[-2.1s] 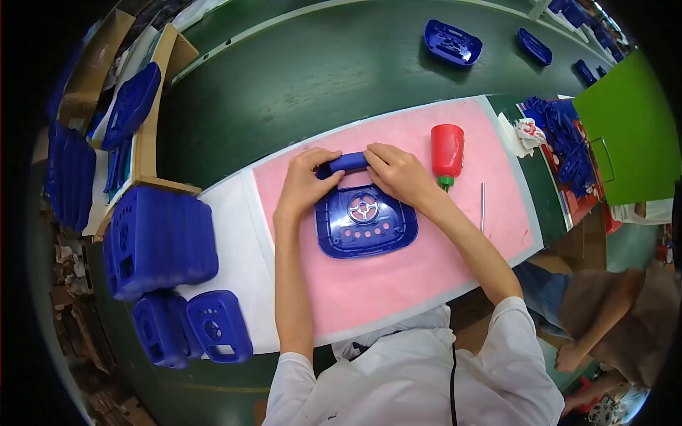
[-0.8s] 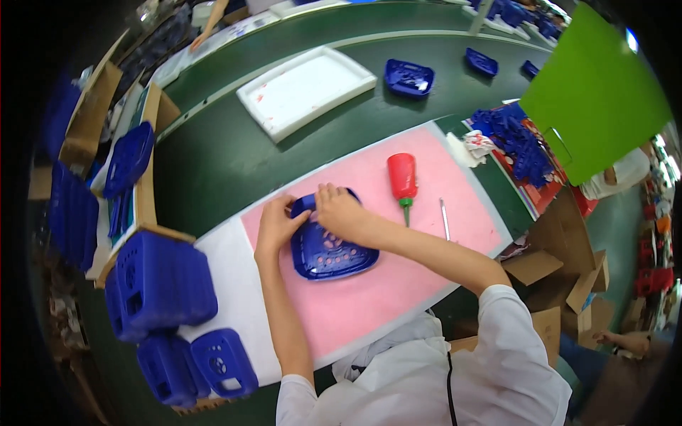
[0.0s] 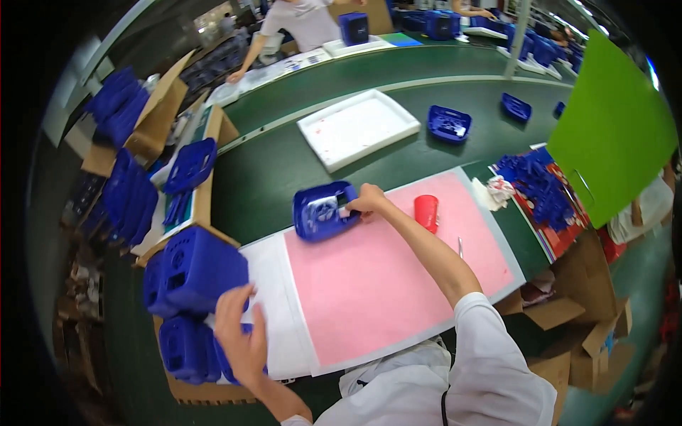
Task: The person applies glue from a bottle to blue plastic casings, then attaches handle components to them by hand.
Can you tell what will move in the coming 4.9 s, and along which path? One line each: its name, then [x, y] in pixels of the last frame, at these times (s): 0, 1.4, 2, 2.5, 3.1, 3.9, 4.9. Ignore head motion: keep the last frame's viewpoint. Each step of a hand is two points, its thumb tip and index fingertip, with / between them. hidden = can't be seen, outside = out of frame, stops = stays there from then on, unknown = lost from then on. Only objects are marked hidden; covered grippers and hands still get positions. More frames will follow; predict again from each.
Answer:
red glue bottle with green nozzle: [426, 212] [407, 188] [417, 186] [402, 190] [384, 198] [381, 202] [395, 194]
blue plastic casing: [325, 211] [320, 169] stops
blue plastic casing: [226, 354] [284, 345] [364, 269] [364, 242] stops
left hand: [257, 305]/[250, 289] [243, 336]/[241, 313] [325, 257]/[318, 251] [329, 227]/[324, 212] [334, 229]/[331, 215] stops
right hand: [350, 208]/[360, 211] [405, 195]/[401, 201] [425, 192]/[407, 176] [403, 193]/[402, 178] [379, 207]/[385, 189] [380, 212]/[385, 190] [393, 202]/[396, 185]

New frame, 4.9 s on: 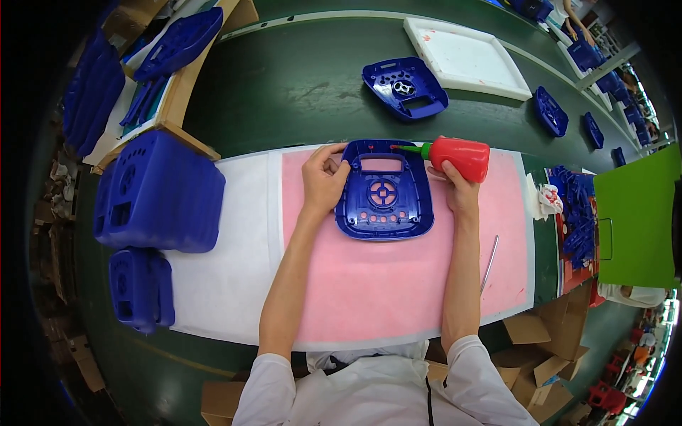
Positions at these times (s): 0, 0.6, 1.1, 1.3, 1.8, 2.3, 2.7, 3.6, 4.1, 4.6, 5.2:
red glue bottle with green nozzle: [458, 158] [457, 162] [443, 161] [430, 160] [535, 165] [490, 209] stops
blue plastic casing: [384, 192] [383, 192] [381, 192] [381, 192] [377, 201] [370, 199] [372, 200] [359, 201] stops
blue plastic handle piece: hidden hidden hidden hidden hidden hidden hidden [356, 129] [346, 150] [342, 156] [337, 156]
left hand: [346, 164]/[348, 146] [346, 164]/[347, 144] [342, 167]/[346, 140] [341, 167]/[345, 141] [337, 169]/[342, 150] [339, 160]/[340, 149] [336, 162]/[338, 150] [327, 163]/[328, 146] [339, 158]/[338, 140] [341, 166]/[339, 148] [341, 165]/[339, 148]
right hand: [443, 161]/[452, 141] [437, 168]/[455, 142] [420, 171]/[433, 142] [408, 171]/[420, 141] [542, 157]/[516, 157] [544, 200]/[538, 211] [564, 229]/[573, 241] [371, 137]/[363, 123] [361, 158]/[354, 143] [358, 162]/[352, 149] [356, 161]/[348, 149]

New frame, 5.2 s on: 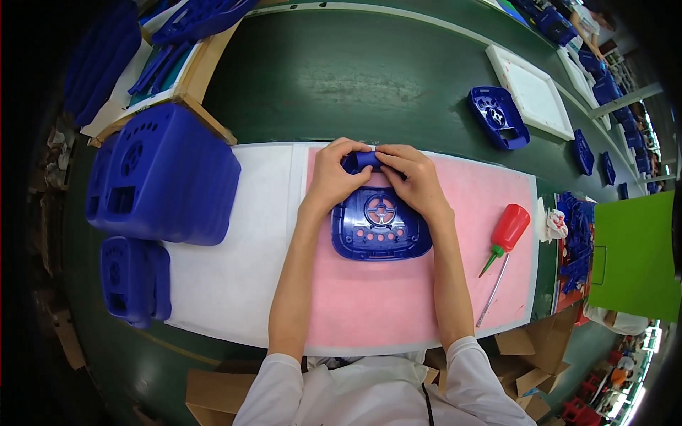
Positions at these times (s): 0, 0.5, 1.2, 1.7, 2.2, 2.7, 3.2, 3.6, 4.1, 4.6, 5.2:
red glue bottle with green nozzle: [509, 229] [509, 229] [509, 229] [509, 229] [509, 229] [508, 224] [521, 205] [482, 191] [468, 189] [464, 189] [486, 191]
blue plastic casing: [380, 211] [383, 211] [378, 213] [372, 197] [488, 103] stops
blue plastic casing: [134, 168] [134, 168] [134, 168] [134, 168] [133, 172] [120, 228] [403, 223] stops
left hand: [368, 168]/[368, 150] [368, 169]/[368, 151] [365, 170]/[364, 150] [336, 149]/[340, 127] [135, 243]/[125, 211] [62, 343]/[45, 264] [398, 155]/[400, 137] [369, 174]/[369, 162] [373, 174]/[373, 163] unknown
right hand: [385, 166]/[380, 153] [389, 167]/[383, 153] [374, 176]/[390, 131] [401, 155]/[410, 144] [488, 182]/[495, 195] [497, 206]/[523, 214] [514, 193]/[507, 202] [467, 189]/[479, 169] [449, 192]/[460, 170] [445, 195]/[460, 167] [471, 194]/[480, 171]

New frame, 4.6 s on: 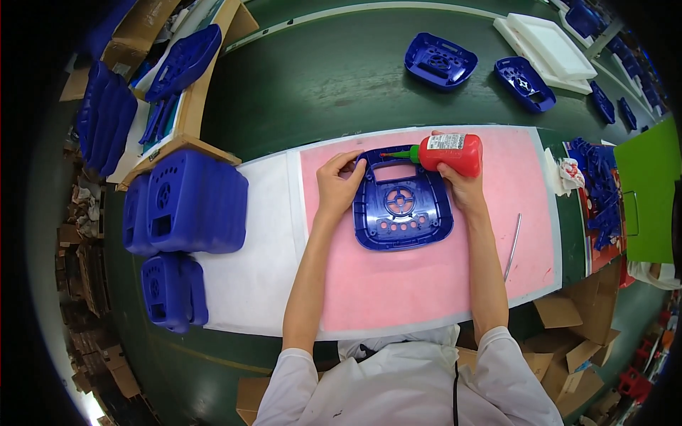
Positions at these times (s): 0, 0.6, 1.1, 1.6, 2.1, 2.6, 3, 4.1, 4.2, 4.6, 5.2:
red glue bottle with green nozzle: [449, 153] [474, 151] [474, 152] [471, 153] [471, 157] [458, 155] [478, 122] [510, 191] stops
blue plastic handle piece: hidden hidden hidden hidden hidden hidden hidden hidden hidden [548, 198] [404, 143]
right hand: [434, 165]/[445, 135] [460, 158]/[468, 133] [461, 160]/[474, 135] [457, 162]/[469, 136] [454, 167]/[465, 140] [425, 168]/[444, 139] [447, 140]/[463, 96] [595, 234]/[602, 238] [595, 237]/[600, 240] [552, 198]/[540, 186] [404, 148]/[398, 130]

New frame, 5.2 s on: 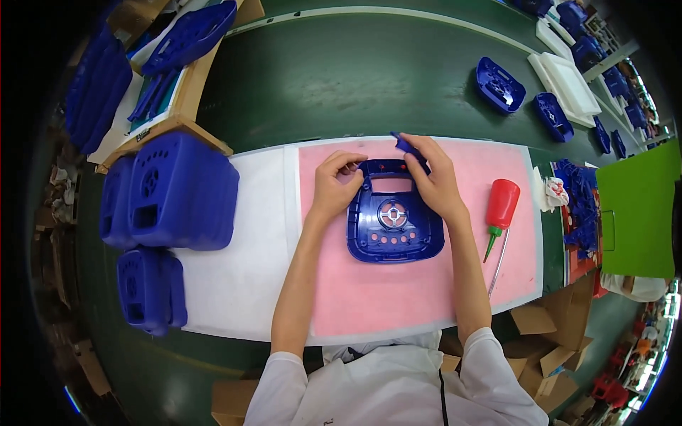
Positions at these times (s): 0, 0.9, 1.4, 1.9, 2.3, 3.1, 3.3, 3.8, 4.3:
red glue bottle with green nozzle: [502, 204] [502, 204] [502, 204] [502, 204] [502, 204] [502, 204] [505, 205] [533, 151] [499, 166]
blue plastic casing: [393, 213] [392, 213] [395, 213] [394, 214] [395, 213] [451, 64] stops
blue plastic casing: [150, 189] [150, 189] [150, 189] [150, 189] [150, 189] [150, 189] [152, 193] [104, 245] [392, 200]
blue plastic handle piece: [410, 150] [379, 165] [383, 166] [383, 167] [381, 164] hidden hidden hidden hidden
left hand: [358, 172]/[365, 159] [371, 174]/[372, 157] [371, 175]/[370, 159] [368, 176]/[366, 160] [370, 173]/[368, 156] [179, 206]/[171, 189] [165, 261]/[151, 229] [69, 303]/[50, 248] [381, 139]/[382, 134]
right hand: [409, 155]/[405, 136] [396, 174]/[392, 158] [401, 177]/[393, 158] [397, 172]/[404, 128] [400, 180]/[397, 146] [505, 166]/[522, 179] [504, 181]/[522, 183] [531, 148]/[512, 142] [501, 174]/[488, 143]

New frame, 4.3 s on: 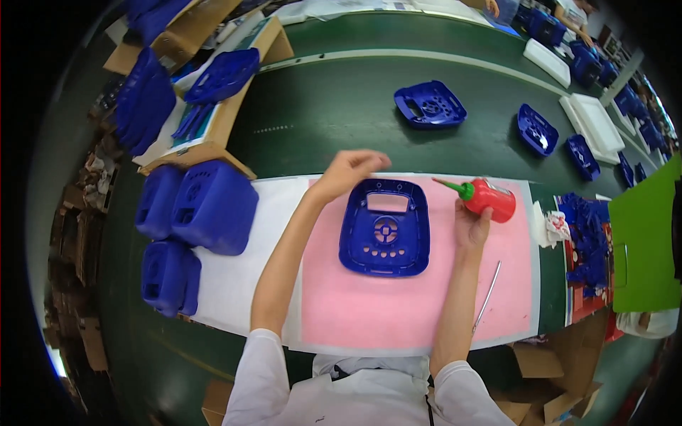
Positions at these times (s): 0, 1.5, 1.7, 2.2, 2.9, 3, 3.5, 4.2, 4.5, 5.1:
red glue bottle with green nozzle: [488, 199] [449, 193] [445, 193] [489, 195] [469, 194] [469, 194] [469, 195] [518, 169] [553, 188] [507, 223]
left hand: [377, 175]/[380, 171] [369, 188]/[375, 174] [369, 188]/[375, 174] [368, 188]/[375, 174] [368, 188]/[375, 175] [368, 188]/[375, 175] [368, 189]/[375, 174] [369, 190]/[376, 176] [368, 189]/[375, 175] [362, 188]/[369, 174]
right hand: [493, 208]/[486, 179] [429, 198]/[449, 175] [424, 201]/[443, 175] [482, 197]/[490, 178] [452, 194]/[472, 177] [451, 195]/[472, 177] [446, 197]/[468, 176] [502, 164]/[507, 151] [564, 184]/[542, 173] [573, 234]/[577, 246]

